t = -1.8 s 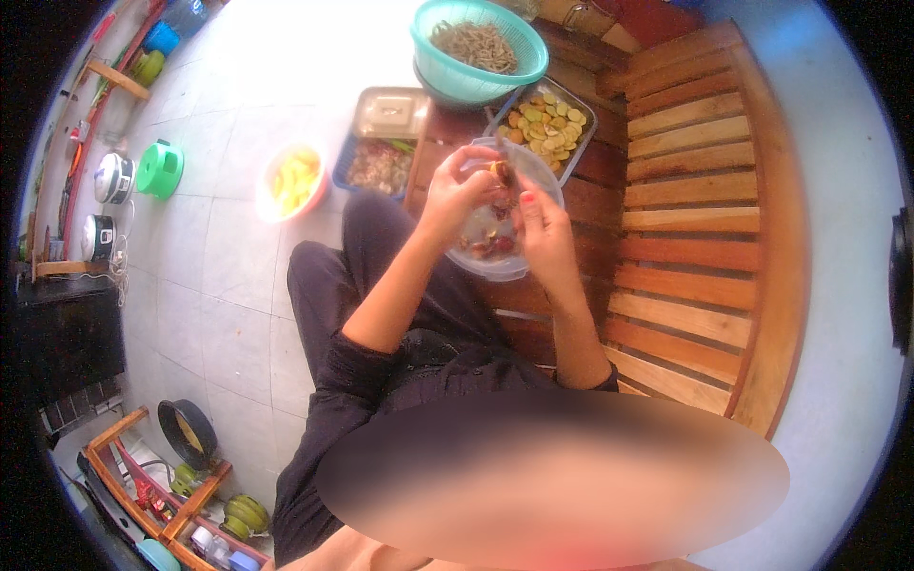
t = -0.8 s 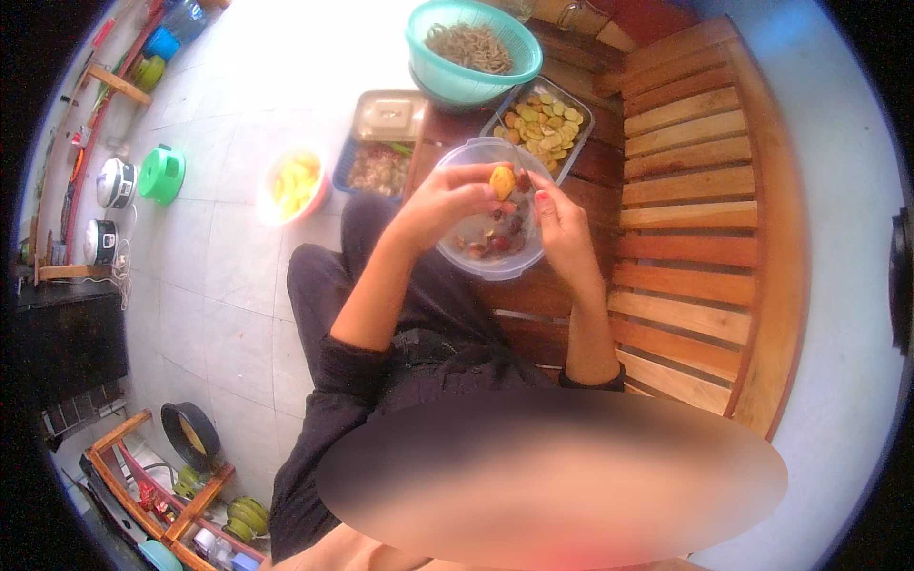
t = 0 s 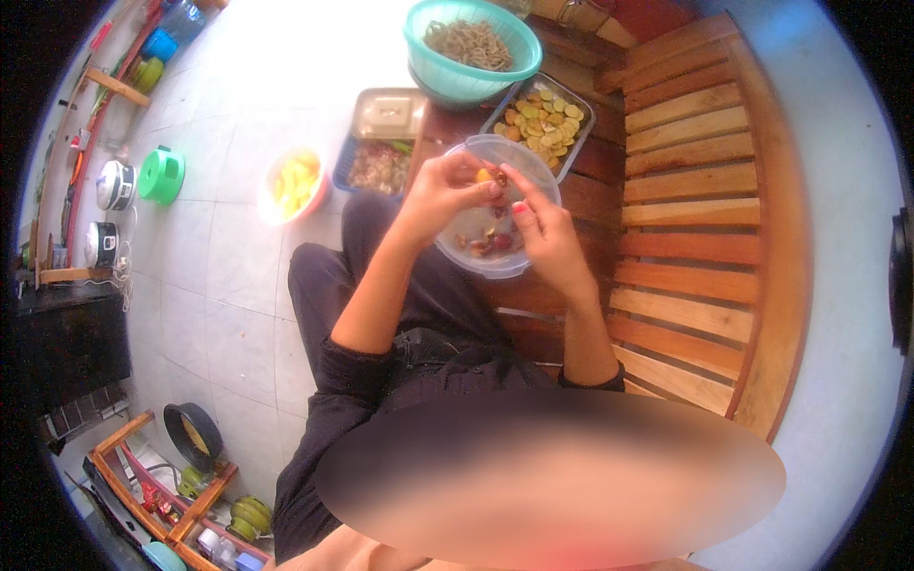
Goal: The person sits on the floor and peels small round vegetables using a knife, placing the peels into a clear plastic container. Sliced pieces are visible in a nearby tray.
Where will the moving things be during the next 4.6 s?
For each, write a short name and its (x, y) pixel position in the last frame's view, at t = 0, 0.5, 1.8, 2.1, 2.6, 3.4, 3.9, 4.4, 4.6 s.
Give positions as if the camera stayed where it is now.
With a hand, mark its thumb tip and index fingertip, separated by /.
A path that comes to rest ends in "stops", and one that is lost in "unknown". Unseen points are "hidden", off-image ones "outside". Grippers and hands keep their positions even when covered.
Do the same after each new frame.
kitchen knife: (516, 196) (517, 194) (519, 190) (517, 178) (533, 185) (534, 184) (506, 190) stops
left hand: (497, 186)/(496, 174) (499, 187)/(495, 173) (496, 174)/(491, 161) (498, 180)/(490, 170) (485, 172)/(489, 161) (484, 175)/(489, 158) stops
right hand: (519, 201)/(513, 168) (520, 200)/(512, 186) (524, 195)/(519, 172) (522, 186)/(520, 163) (532, 188)/(526, 166) (526, 199)/(516, 175) (520, 204)/(507, 168) stops

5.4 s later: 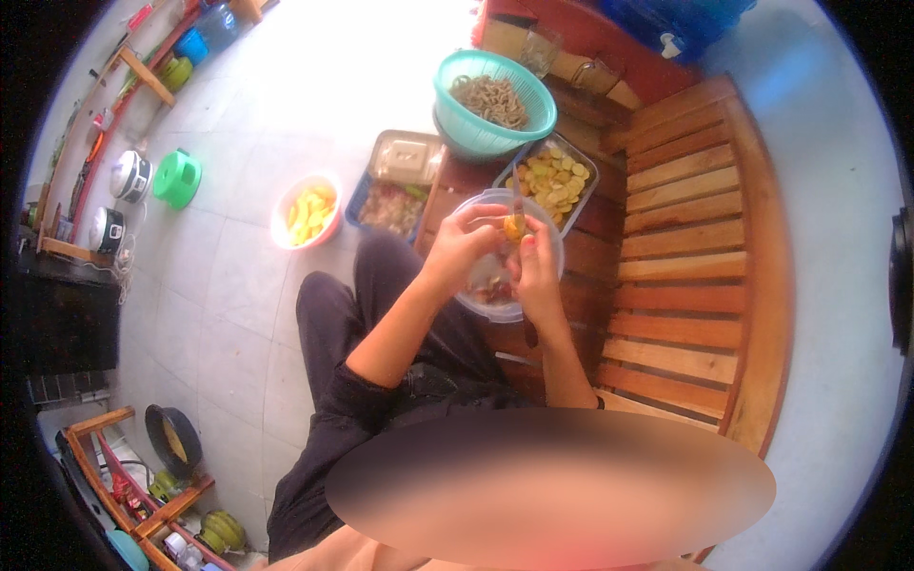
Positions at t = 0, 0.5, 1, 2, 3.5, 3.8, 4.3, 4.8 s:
kitchen knife: (520, 231) (538, 224) (579, 189) (562, 247) (553, 252) (532, 252) (535, 247) (549, 245)
round yellow bean with brown skin: (513, 227) (523, 235) (572, 183) hidden hidden hidden hidden hidden
left hand: (503, 227)/(508, 211) (516, 239)/(522, 213) (499, 229)/(498, 220) (505, 254)/(489, 251) (525, 252)/(522, 225) (522, 253)/(521, 230) (520, 243)/(519, 229) (517, 239)/(517, 224)
right hand: (523, 239)/(517, 224) (528, 235)/(525, 228) (568, 186)/(581, 166) (562, 240)/(546, 230) (551, 252)/(550, 231) (541, 260)/(535, 235) (544, 253)/(536, 232) (553, 251)/(548, 235)

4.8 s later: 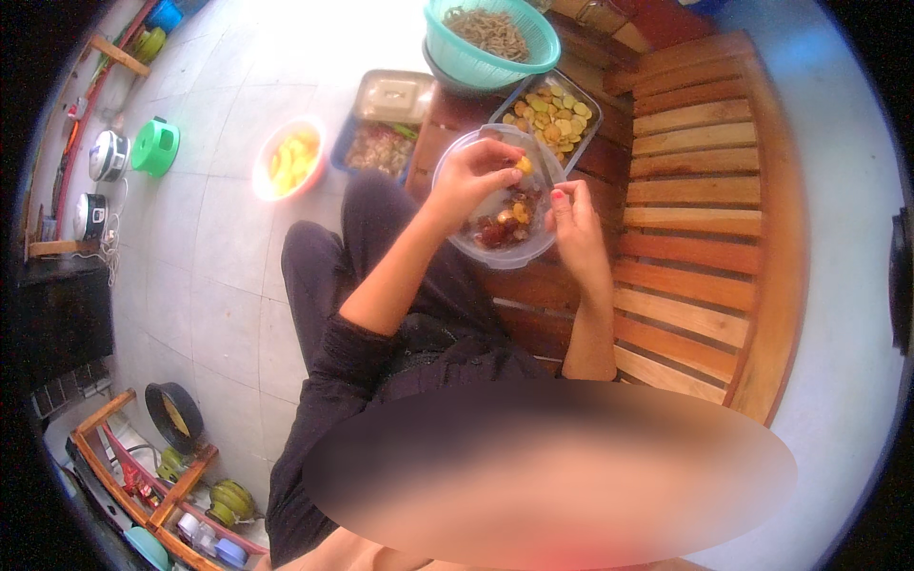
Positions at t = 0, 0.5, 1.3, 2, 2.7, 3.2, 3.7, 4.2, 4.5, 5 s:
kitchen knife: (553, 186) (558, 176) (554, 181) (558, 171) (531, 177) (526, 163) (526, 177) (515, 166) (515, 163) (522, 150)
right hand: (557, 191)/(551, 175) (559, 186)/(538, 177) (558, 183)/(550, 162) (546, 186)/(541, 165) (536, 184)/(529, 155) (535, 175)/(530, 151) (532, 182)/(528, 149) (521, 175)/(518, 152) (521, 174)/(517, 158) (531, 163)/(518, 161)

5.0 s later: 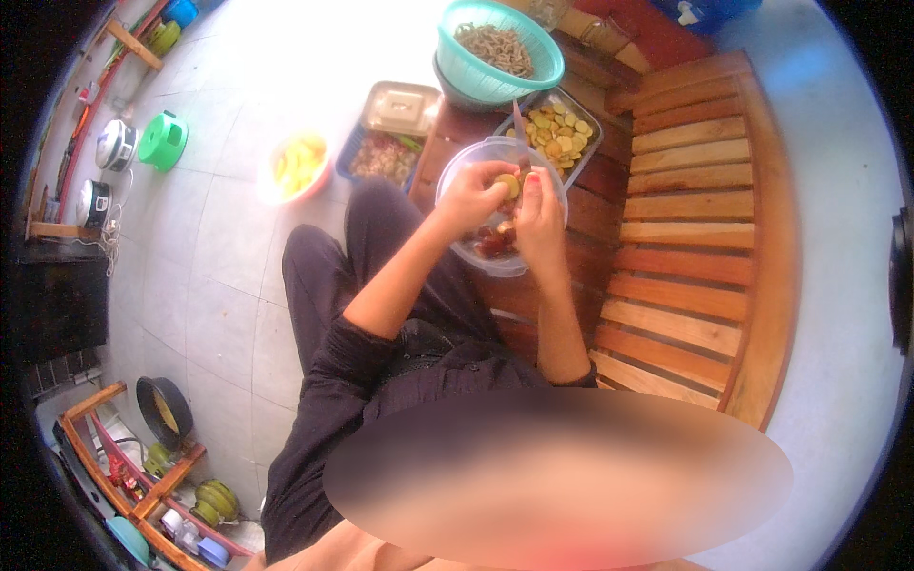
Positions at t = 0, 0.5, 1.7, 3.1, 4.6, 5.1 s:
kitchen knife: (524, 163) (573, 158) (554, 209) (530, 191) (558, 203) (546, 192)
round yellow bean with brown skin: (510, 184) (542, 176) hidden hidden hidden hidden
left hand: (509, 186)/(519, 172) (511, 192)/(520, 164) (498, 216)/(492, 210) (511, 182)/(519, 175) (516, 210)/(516, 190) (505, 176)/(510, 151)
right hand: (532, 175)/(519, 173) (550, 173)/(552, 173) (566, 198)/(535, 195) (534, 199)/(528, 182) (573, 194)/(541, 189) (554, 195)/(532, 183)

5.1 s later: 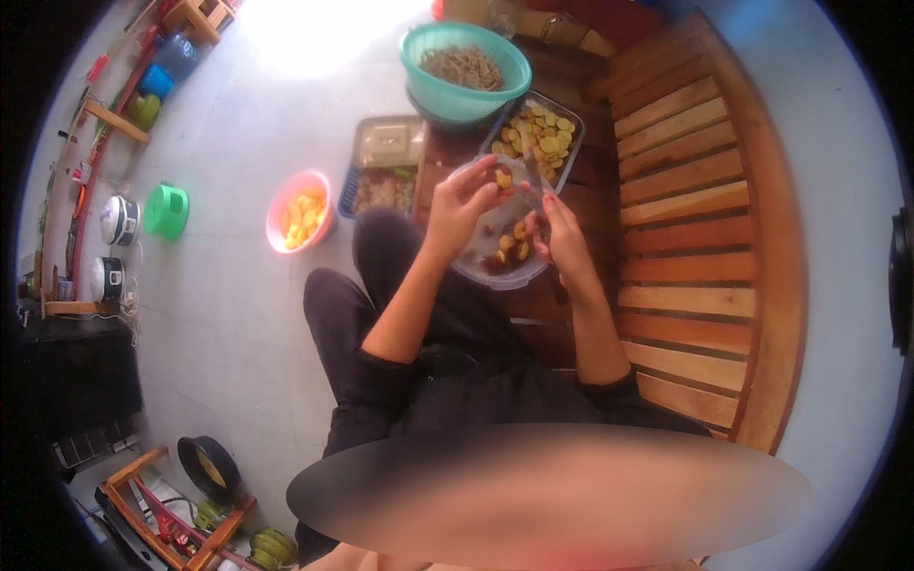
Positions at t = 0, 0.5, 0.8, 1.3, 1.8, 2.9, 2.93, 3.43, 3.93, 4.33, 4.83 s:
kitchen knife: (538, 197) (519, 186) (526, 195) (517, 205) (528, 196) (522, 205) (522, 205) (537, 184) (515, 200) (528, 196) (505, 190)
left hand: (496, 190)/(496, 165) (503, 196)/(503, 175) (504, 194)/(501, 178) (504, 197)/(504, 176) (509, 199)/(505, 180) (510, 203)/(501, 173) (509, 203)/(500, 174) (498, 197)/(492, 166) (503, 194)/(483, 181) (505, 195)/(490, 172) (500, 188)/(483, 175)
right hand: (546, 197)/(524, 191) (526, 200)/(525, 177) (533, 199)/(528, 179) (522, 209)/(513, 178) (532, 202)/(529, 191) (529, 213)/(517, 185) (528, 214)/(516, 185) (541, 195)/(533, 181) (520, 206)/(513, 184) (531, 200)/(527, 189) (515, 203)/(511, 177)

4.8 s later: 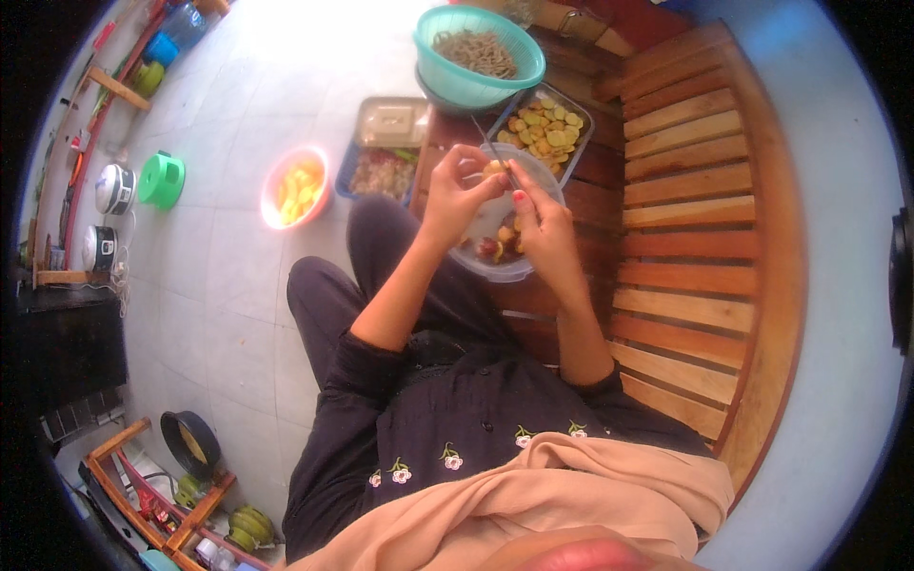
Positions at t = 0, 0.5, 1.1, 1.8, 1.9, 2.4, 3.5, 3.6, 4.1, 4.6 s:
kitchen knife: (510, 180) (527, 188) (526, 177) (536, 193) (548, 186) (561, 172) (602, 139) (591, 153) (564, 204) (568, 200)
round yellow bean with brown skin: (496, 170) (500, 173) (500, 172) (510, 183) (515, 185) (527, 188) hidden hidden hidden hidden
left hand: (505, 177)/(489, 163) (510, 182)/(499, 161) (506, 182)/(496, 161) (514, 192)/(508, 172) (516, 195)/(513, 175) (512, 189)/(516, 170) (496, 200)/(484, 196) (499, 199)/(489, 195) (514, 198)/(506, 193) (502, 238)/(496, 228)
right hand: (519, 194)/(518, 167) (530, 196)/(524, 176) (533, 188)/(526, 176) (526, 204)/(529, 188) (523, 203)/(527, 181) (540, 185)/(538, 175) (581, 144)/(580, 130) (578, 164)/(568, 147) (569, 199)/(549, 181) (568, 198)/(548, 187)

